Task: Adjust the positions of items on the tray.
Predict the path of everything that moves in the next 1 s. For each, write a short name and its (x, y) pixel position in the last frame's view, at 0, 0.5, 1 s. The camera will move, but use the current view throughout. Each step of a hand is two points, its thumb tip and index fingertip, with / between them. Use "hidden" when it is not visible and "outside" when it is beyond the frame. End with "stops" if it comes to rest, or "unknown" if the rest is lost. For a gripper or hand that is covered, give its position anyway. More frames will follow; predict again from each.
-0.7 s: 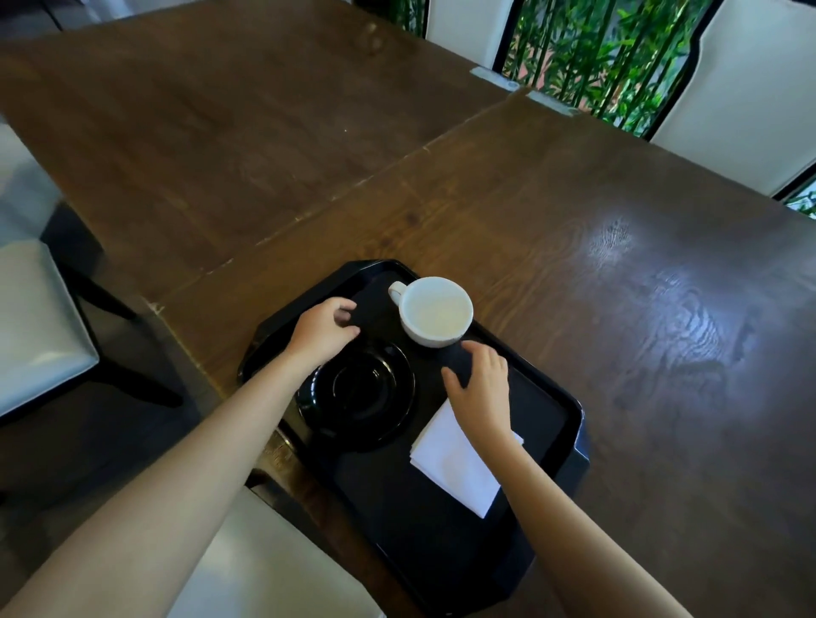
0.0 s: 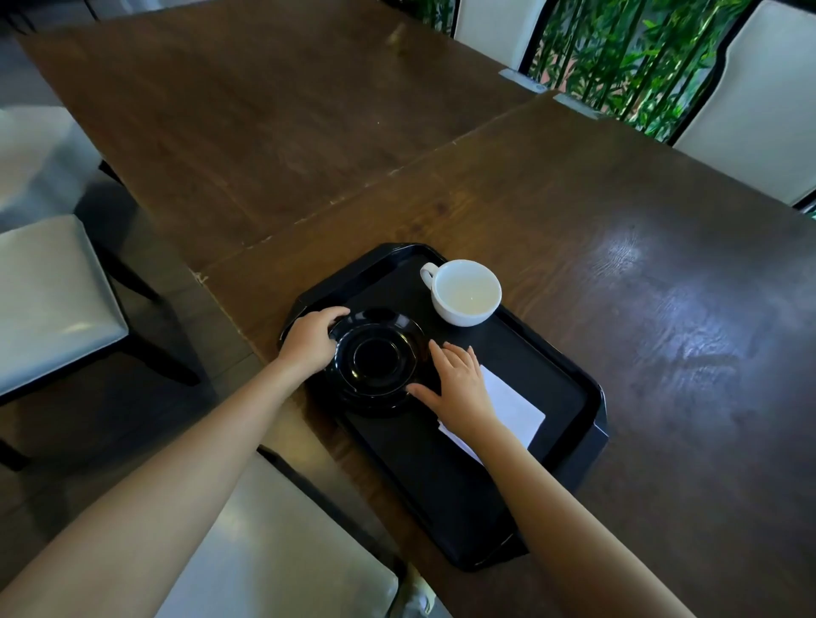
left hand: (333, 338)/(345, 306) (458, 430)/(459, 396) (449, 422)/(460, 395)
right hand: (407, 380)/(432, 334) (490, 424)/(504, 383) (488, 423)/(511, 387)

